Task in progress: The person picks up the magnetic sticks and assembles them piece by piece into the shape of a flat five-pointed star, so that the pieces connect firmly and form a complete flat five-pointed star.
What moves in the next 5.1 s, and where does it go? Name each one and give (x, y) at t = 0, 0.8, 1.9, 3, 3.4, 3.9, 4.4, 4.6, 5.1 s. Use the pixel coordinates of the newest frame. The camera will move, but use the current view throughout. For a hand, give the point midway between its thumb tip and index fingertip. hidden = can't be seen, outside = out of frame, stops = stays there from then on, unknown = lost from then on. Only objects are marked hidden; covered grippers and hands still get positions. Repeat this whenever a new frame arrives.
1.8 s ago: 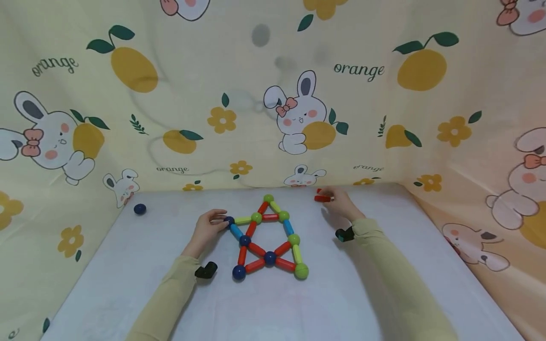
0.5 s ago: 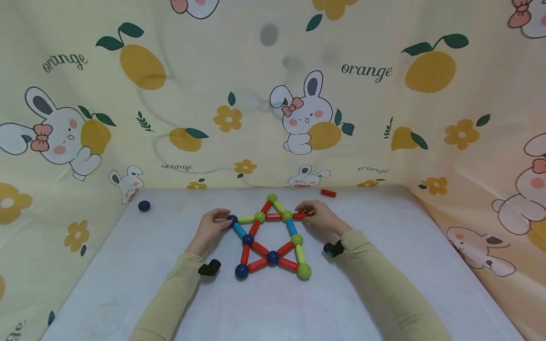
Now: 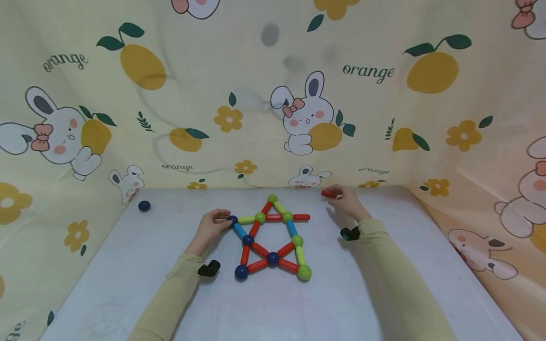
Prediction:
red magnetic stick: (301, 218) (301, 218) (301, 218) (302, 218) (289, 207) (264, 207) (263, 210) stops
red magnetic stick: (329, 194) (328, 196) (309, 232) (309, 233) (303, 216) (283, 206) stops
multicolored magnetic star frame: (272, 238) (272, 238) (272, 238) (272, 238) (275, 236) (280, 237) (282, 238) stops
left hand: (236, 217) (236, 216) (236, 218) (239, 205) (236, 223) (252, 251) (258, 255) (262, 257) (238, 217)
right hand: (331, 196) (335, 196) (313, 231) (309, 272) (324, 249) (324, 216) (325, 240) (326, 253) (328, 256)

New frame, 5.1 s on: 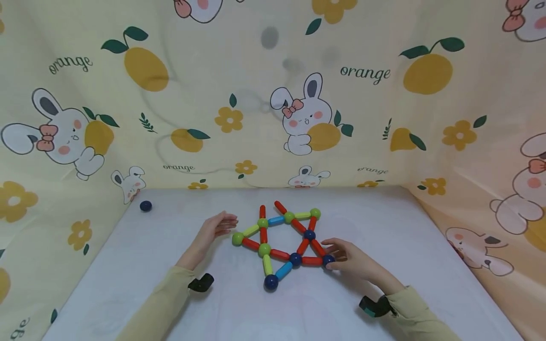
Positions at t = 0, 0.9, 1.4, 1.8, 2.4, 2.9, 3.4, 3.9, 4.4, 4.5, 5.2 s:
red magnetic stick: (281, 207) (254, 237) stops
dark blue magnetic ball: (146, 206) (146, 206) (146, 206) (146, 206) (152, 208) (162, 214) (213, 217) (244, 227) (251, 222) stops
left hand: (238, 216) (247, 245) (168, 183) (143, 183) (149, 191) (172, 210) (218, 212) (250, 223) (254, 219) stops
right hand: (327, 254) (337, 227) (337, 228) (337, 227) (338, 227) (337, 229) (338, 228) (338, 228) (338, 228) (338, 228) (291, 211)

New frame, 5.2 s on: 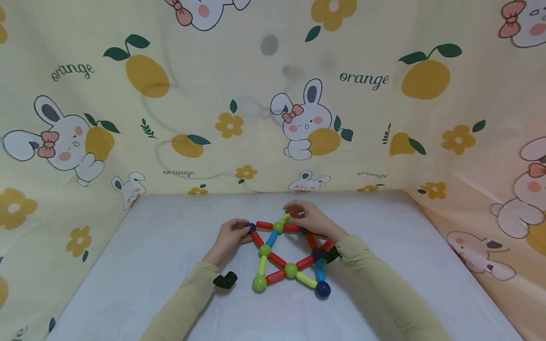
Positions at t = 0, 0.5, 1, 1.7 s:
right hand: (292, 215) (272, 220) (270, 223) unknown

